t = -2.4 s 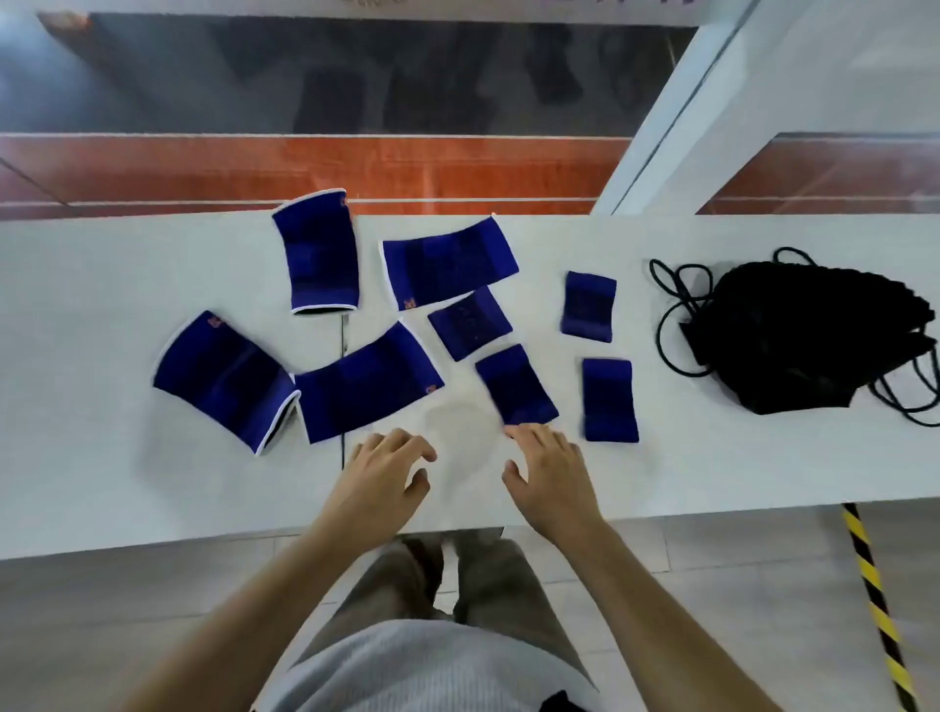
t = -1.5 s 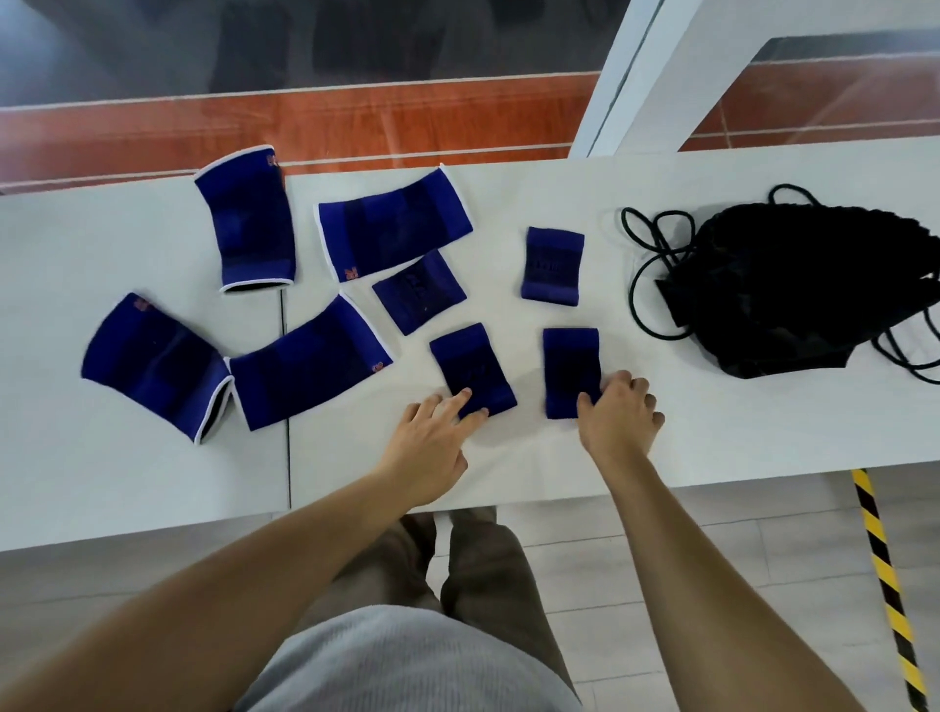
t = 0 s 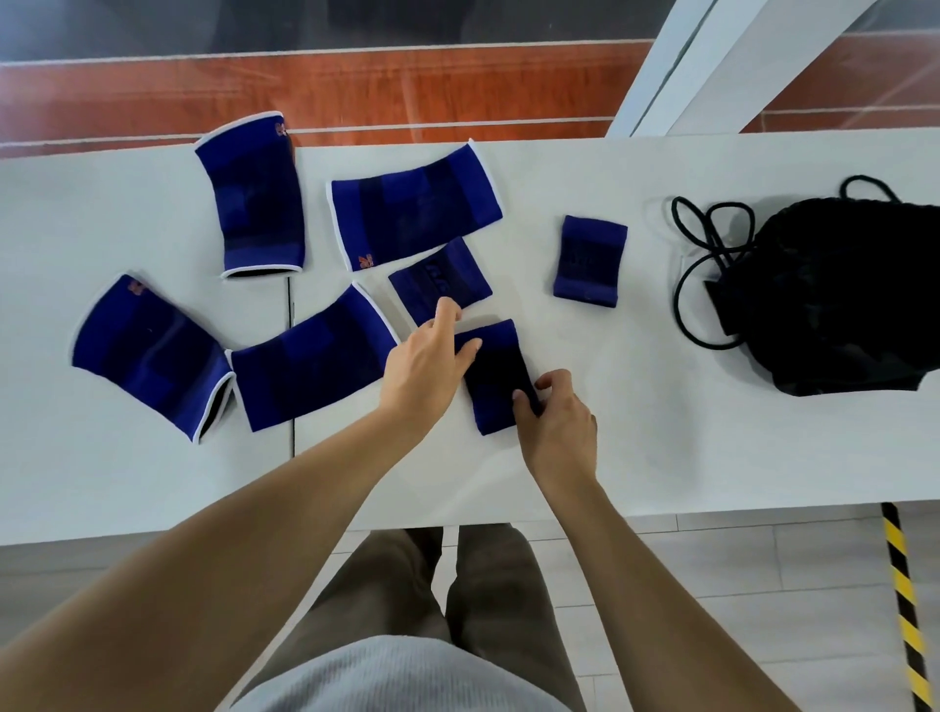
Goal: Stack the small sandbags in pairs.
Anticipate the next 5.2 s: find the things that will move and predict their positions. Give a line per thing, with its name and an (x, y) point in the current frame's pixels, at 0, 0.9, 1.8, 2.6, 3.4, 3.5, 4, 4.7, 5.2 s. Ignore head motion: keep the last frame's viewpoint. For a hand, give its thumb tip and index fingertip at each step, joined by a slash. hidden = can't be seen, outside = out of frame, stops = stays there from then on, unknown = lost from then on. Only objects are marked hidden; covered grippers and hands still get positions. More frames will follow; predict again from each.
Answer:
small dark blue sandbag: (491, 379) (482, 432) (491, 385) (649, 356) (698, 367) stops
small dark blue sandbag: (496, 376) (485, 397) (492, 376) (651, 350) (699, 363) stops
small blue sandbag: (441, 279) (441, 279) (441, 279) (442, 278) (508, 314) (500, 321) (477, 351) (477, 375) (471, 375)
small blue sandbag: (590, 261) (590, 261) (590, 261) (590, 261) (590, 261) (592, 259) (557, 373) (539, 379) (474, 367)
left hand: (475, 338)/(457, 325) (453, 440)/(467, 417) (472, 374)/(477, 352) (485, 331)/(490, 284) (498, 405)/(506, 354) (493, 410)/(499, 360) (464, 439)/(478, 388) (492, 377)/(494, 341) (455, 343)/(452, 335)
right hand: (519, 390)/(536, 389) (511, 449)/(507, 420) (517, 386)/(533, 402) (627, 420)/(648, 372) (607, 354)/(620, 301) (580, 343)/(598, 285) (563, 429)/(566, 402) (573, 391)/(583, 384) (510, 382)/(515, 385)

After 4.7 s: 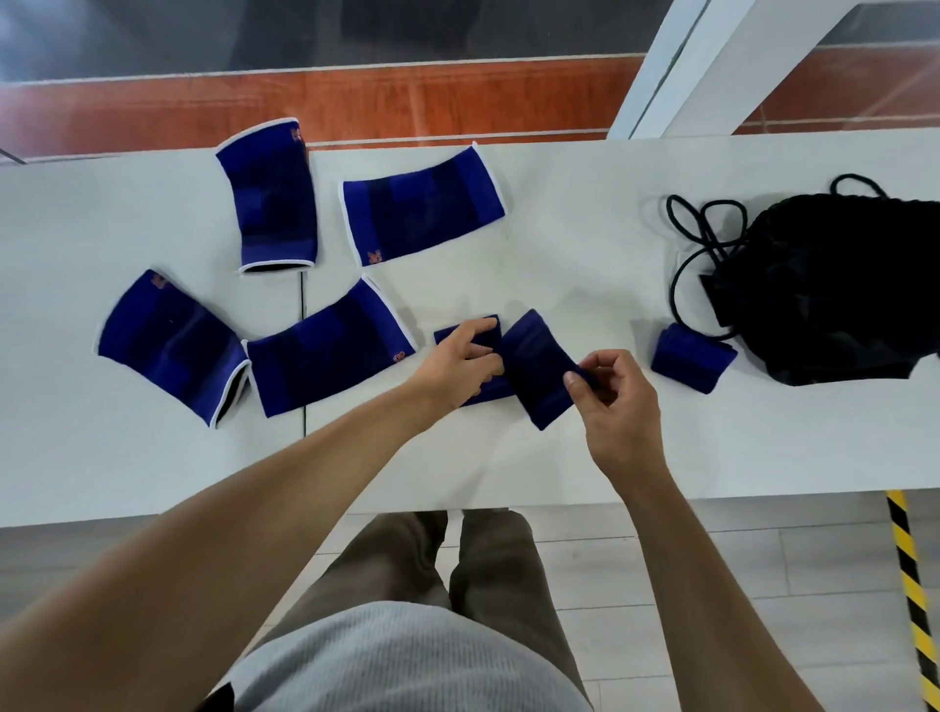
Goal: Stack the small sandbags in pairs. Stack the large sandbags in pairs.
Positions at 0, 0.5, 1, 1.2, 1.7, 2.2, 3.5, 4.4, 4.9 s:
small blue sandbag: (479, 363) (474, 364) (476, 364) (476, 362) (479, 368) (481, 370) (532, 320) (618, 303) (618, 303)
small blue sandbag: (539, 367) (477, 358) (479, 359) (476, 355) (479, 358) (478, 342) (533, 312) (620, 294) (620, 294)
large blue white-trimmed sandbag: (329, 349) (329, 349) (329, 349) (329, 349) (329, 349) (329, 349) (329, 349) (356, 345) (408, 354)
left hand: (493, 364)/(496, 331) (458, 332)/(456, 325) (453, 330)/(443, 318) (466, 390)/(468, 366) (451, 401)/(464, 371) (462, 393)/(469, 352) (512, 308)/(511, 299) (407, 407)/(413, 361) (335, 375)/(311, 340)
right hand: (570, 376)/(580, 369) (511, 370)/(516, 374) (512, 371)/(520, 376) (512, 374)/(519, 380) (514, 384)/(515, 367) (501, 378)/(499, 364) (533, 383)/(528, 331) (541, 376)/(540, 331) (477, 415)/(467, 390)

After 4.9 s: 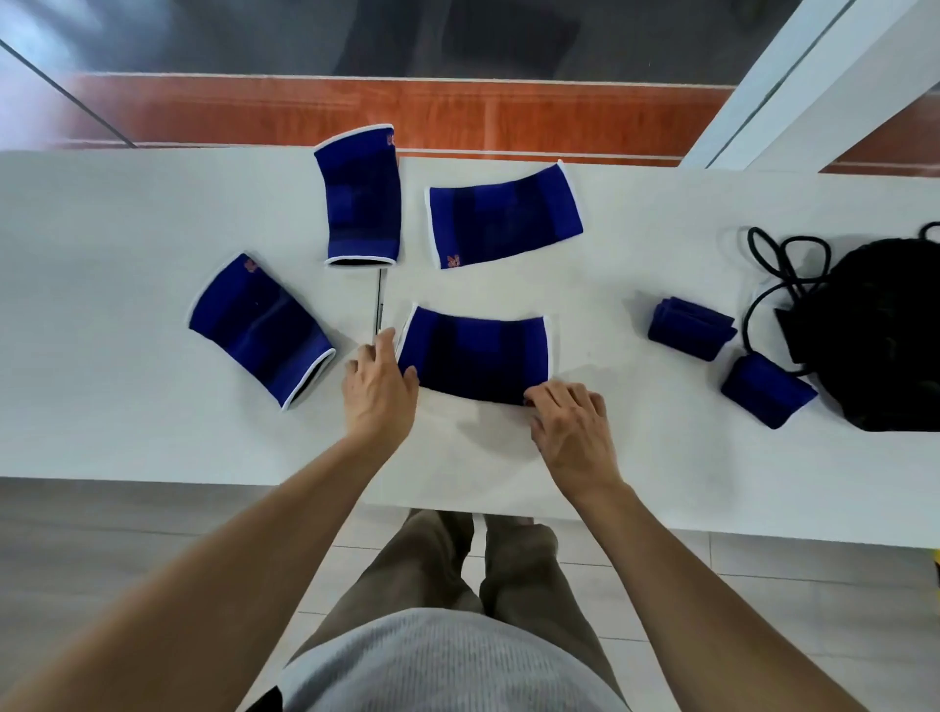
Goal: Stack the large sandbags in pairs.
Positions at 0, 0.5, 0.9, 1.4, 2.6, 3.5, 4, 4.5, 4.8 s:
large blue white-trimmed sandbag: (474, 357) (472, 360) (471, 346) (492, 339) (535, 340) (565, 329) hidden hidden hidden
large blue white-trimmed sandbag: (261, 329) (261, 329) (261, 329) (261, 329) (399, 380) (530, 339) (545, 341) stops
left hand: (408, 369)/(388, 334) (403, 362)/(410, 374) (405, 292)/(425, 306) (464, 422)/(480, 381) (445, 428)/(450, 421) (497, 267)/(503, 267) (507, 276)/(506, 277) (510, 286)/(496, 265) (521, 420)/(532, 378)
right hand: (539, 424)/(533, 398) (529, 409)/(536, 389) (533, 371)/(529, 371) (519, 424)/(515, 389) (542, 424)/(544, 391) (589, 384)/(585, 382) (603, 380)/(598, 380) (597, 376)/(603, 385) (627, 391)/(617, 391)

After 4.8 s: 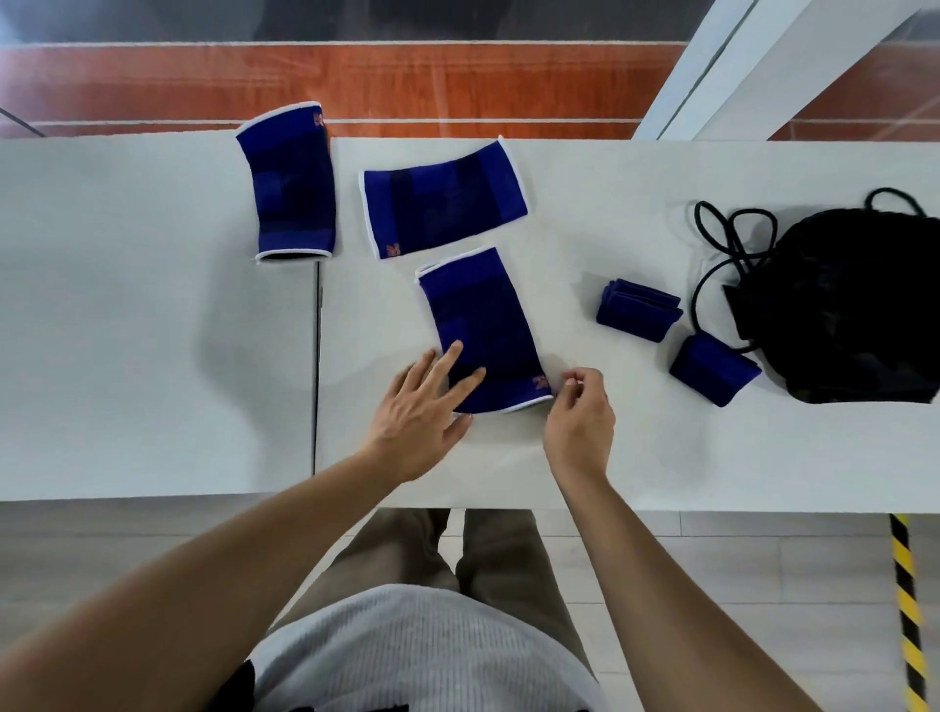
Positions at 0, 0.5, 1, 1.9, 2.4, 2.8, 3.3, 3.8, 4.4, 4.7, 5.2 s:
large blue white-trimmed sandbag: hidden (491, 409) (486, 394) (480, 375) (522, 313) (532, 289) (541, 275) stops
large blue white-trimmed sandbag: (483, 332) (489, 348) (477, 347) (479, 334) (522, 276) (530, 254) (539, 240) stops
large blue white-trimmed sandbag: (444, 200) (444, 200) (444, 200) (444, 200) (444, 200) (440, 202) (425, 281) (418, 279) (396, 302) (403, 306) (404, 307)
large blue white-trimmed sandbag: (289, 181) (289, 181) (289, 181) (289, 181) (289, 181) (289, 181) (289, 181) (291, 188) (265, 363) (273, 386) (270, 389)
left hand: (467, 413)/(478, 369) (448, 428)/(465, 388) (457, 394)/(449, 398) (446, 392)/(453, 350) (482, 333)/(498, 285) (410, 299)/(399, 252) (430, 389)/(432, 341) (307, 298)/(292, 246) (331, 420)/(320, 377) (300, 395)/(303, 333) (350, 429)/(326, 368)
right hand: (572, 378)/(564, 378) (532, 393)/(525, 419) (522, 397)/(517, 388) (513, 361)/(530, 365) (507, 355)/(520, 311) (522, 340)/(538, 283) (531, 333)/(544, 270) (419, 405)/(401, 351) (437, 426)/(423, 380) (438, 435)/(428, 387) (430, 433)/(421, 388)

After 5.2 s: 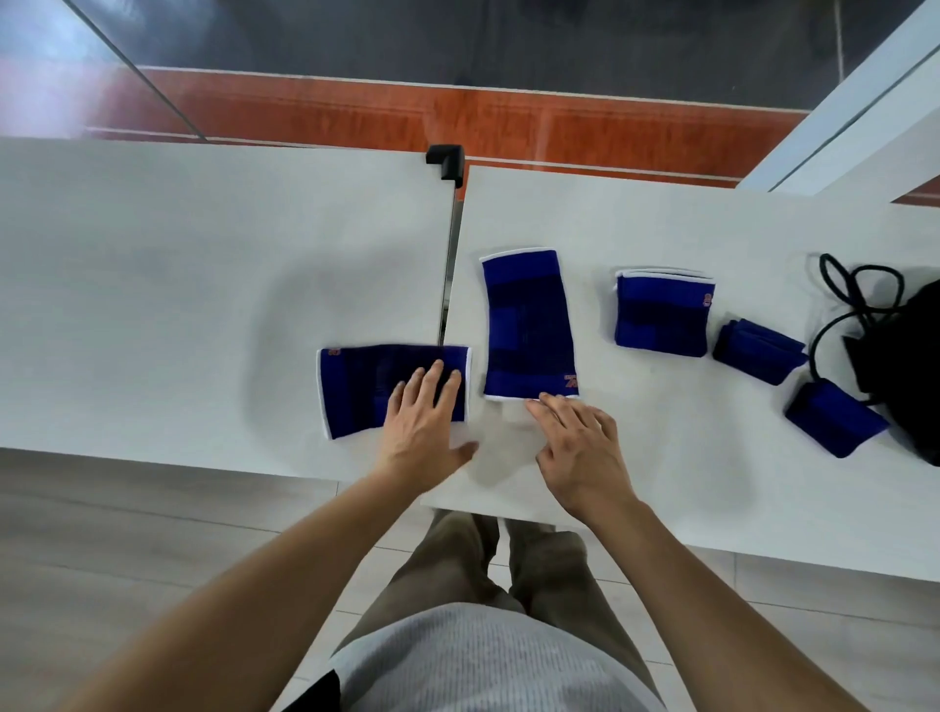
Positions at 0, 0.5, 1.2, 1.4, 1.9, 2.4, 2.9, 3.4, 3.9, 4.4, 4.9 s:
large blue white-trimmed sandbag: (529, 324) (528, 324) (501, 363) (501, 363) hidden hidden hidden (579, 425) (554, 394) (547, 381) (552, 389)
large blue white-trimmed sandbag: (391, 388) (403, 411) (540, 316) (537, 316) (531, 319) (528, 323) (524, 338) (555, 373) (544, 348) (545, 348) (555, 355)
left hand: (468, 434)/(451, 374) (442, 403)/(452, 383) (507, 261)/(515, 255) (510, 256)/(517, 258) (497, 247)/(504, 250) (494, 266)/(492, 240) (482, 418)/(514, 376) (538, 435)/(549, 409) (515, 380)/(512, 385) (512, 343)/(501, 355) (511, 375)/(509, 370)
right hand: (545, 448)/(538, 403) (539, 430)/(534, 389) (585, 386)/(579, 386) (582, 374)/(573, 383) (569, 378)/(567, 391) (561, 386)/(580, 385) (559, 398)/(573, 397) (639, 417)/(626, 399) (593, 387)/(589, 395) (586, 365)/(592, 384) (589, 388)/(599, 398)

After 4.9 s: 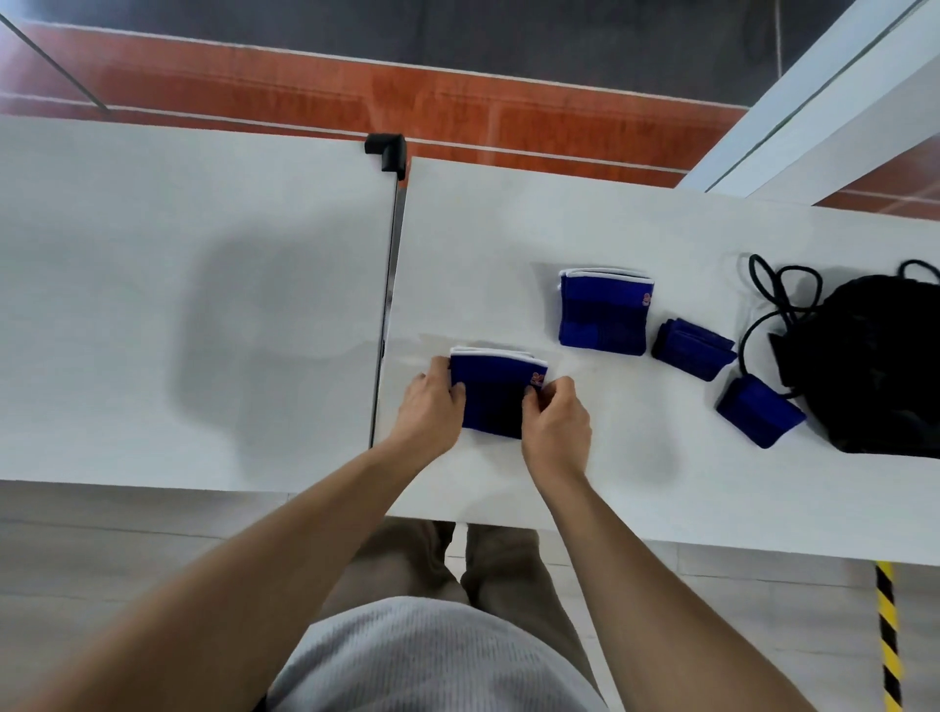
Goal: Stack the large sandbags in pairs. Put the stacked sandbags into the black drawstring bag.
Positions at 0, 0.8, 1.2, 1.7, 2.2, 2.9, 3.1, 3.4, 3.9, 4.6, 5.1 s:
small dark blue sandbag: (759, 410) (759, 410) (759, 410) (759, 410) (749, 407) (730, 457) (757, 450) (895, 377) hidden hidden hidden
small dark blue sandbag: (761, 405) (761, 405) (761, 405) (761, 405) (752, 403) (731, 453) (758, 446) (891, 371) hidden hidden hidden
small blue sandbag: (693, 349) (693, 349) (693, 349) (693, 349) (683, 354) (670, 413) (667, 412) (764, 366) (939, 337) (893, 345) outside
small blue sandbag: (696, 341) (696, 341) (696, 341) (696, 341) (690, 349) (676, 410) (673, 408) (771, 362) outside (895, 343) outside
large blue white-trimmed sandbag: (495, 392) (611, 329) (613, 300) (617, 303) (606, 302) stops
large blue white-trimmed sandbag: (498, 357) (612, 292) (612, 267) stops
left hand: (453, 379)/(452, 373) (570, 309)/(566, 305) (587, 287)/(577, 273) (605, 317)/(621, 275) (692, 357)/(718, 314) (685, 429)/(690, 390) (693, 430)/(672, 392) (808, 384)/(789, 357) outside (879, 352)/(864, 328) (879, 388)/(881, 365)
right hand: (531, 389)/(542, 399) (658, 314)/(650, 323) (657, 292)/(654, 308) (664, 293)/(677, 285) (772, 428)/(793, 398) (764, 476)/(777, 447) (803, 468)/(795, 439) outside (907, 397)/(891, 377) (903, 405)/(892, 378) (927, 390)/(917, 367)

